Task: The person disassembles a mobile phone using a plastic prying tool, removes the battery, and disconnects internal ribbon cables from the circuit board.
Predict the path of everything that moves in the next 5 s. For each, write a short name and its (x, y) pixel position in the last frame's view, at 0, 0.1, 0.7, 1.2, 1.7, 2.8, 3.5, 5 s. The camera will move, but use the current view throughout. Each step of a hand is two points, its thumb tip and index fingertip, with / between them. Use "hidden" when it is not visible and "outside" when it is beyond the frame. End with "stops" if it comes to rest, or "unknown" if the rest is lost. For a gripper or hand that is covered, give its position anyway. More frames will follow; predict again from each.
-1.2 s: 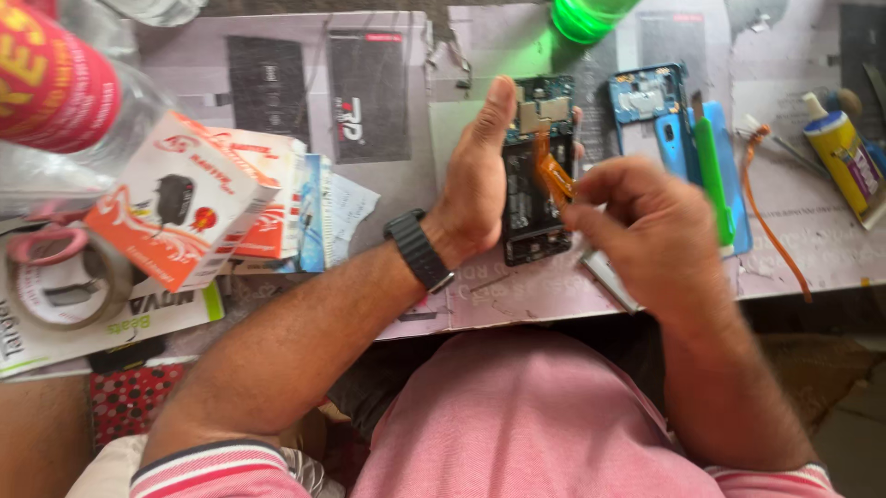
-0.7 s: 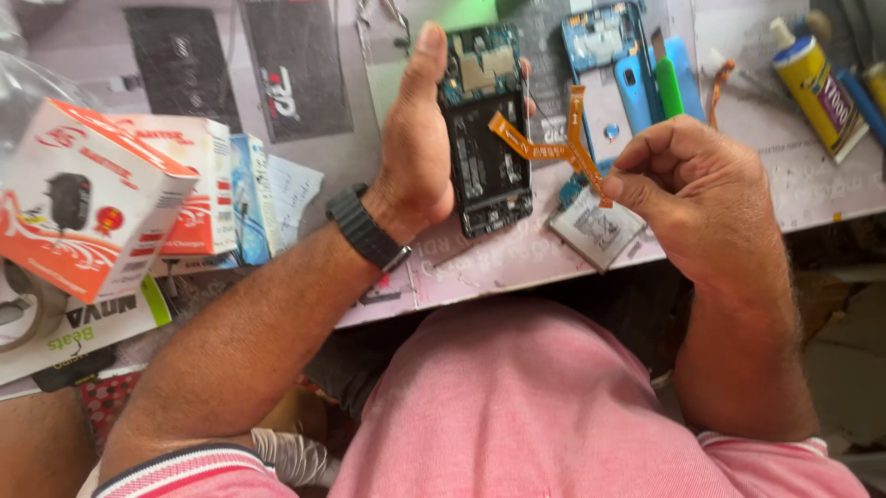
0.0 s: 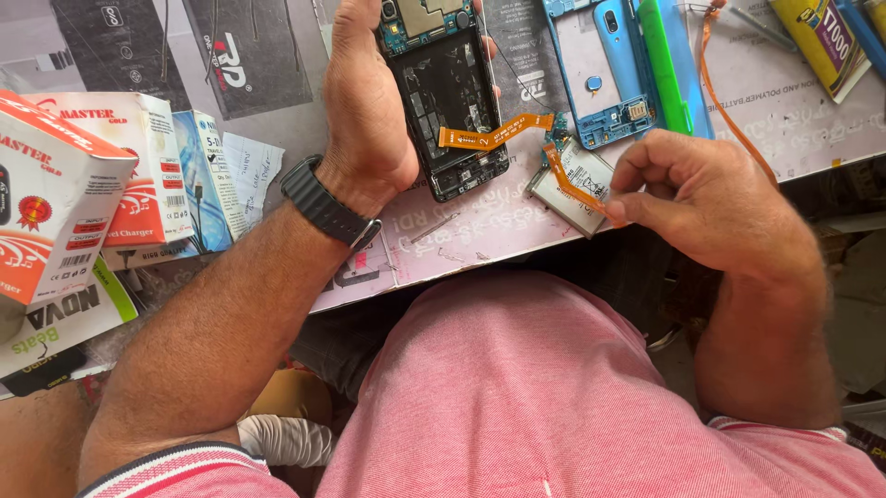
opened black smartphone: (443, 86) (446, 87) (437, 82) (427, 64) (416, 62) (435, 48) (463, 42) (448, 51)
orange Y-shaped ribbon cable: (543, 136) (542, 135) (537, 139) (500, 147) (458, 147) (494, 160) stops
left hand: outside outside/(453, 5) outside/(448, 0) outside outside outside (436, 42)/outside outside
right hand: (611, 206)/(622, 192) (605, 200)/(612, 186) (607, 201)/(627, 181) (529, 127)/(521, 104) (492, 179)/(484, 122) (425, 112)/outside (458, 99)/outside (490, 158)/(486, 136)

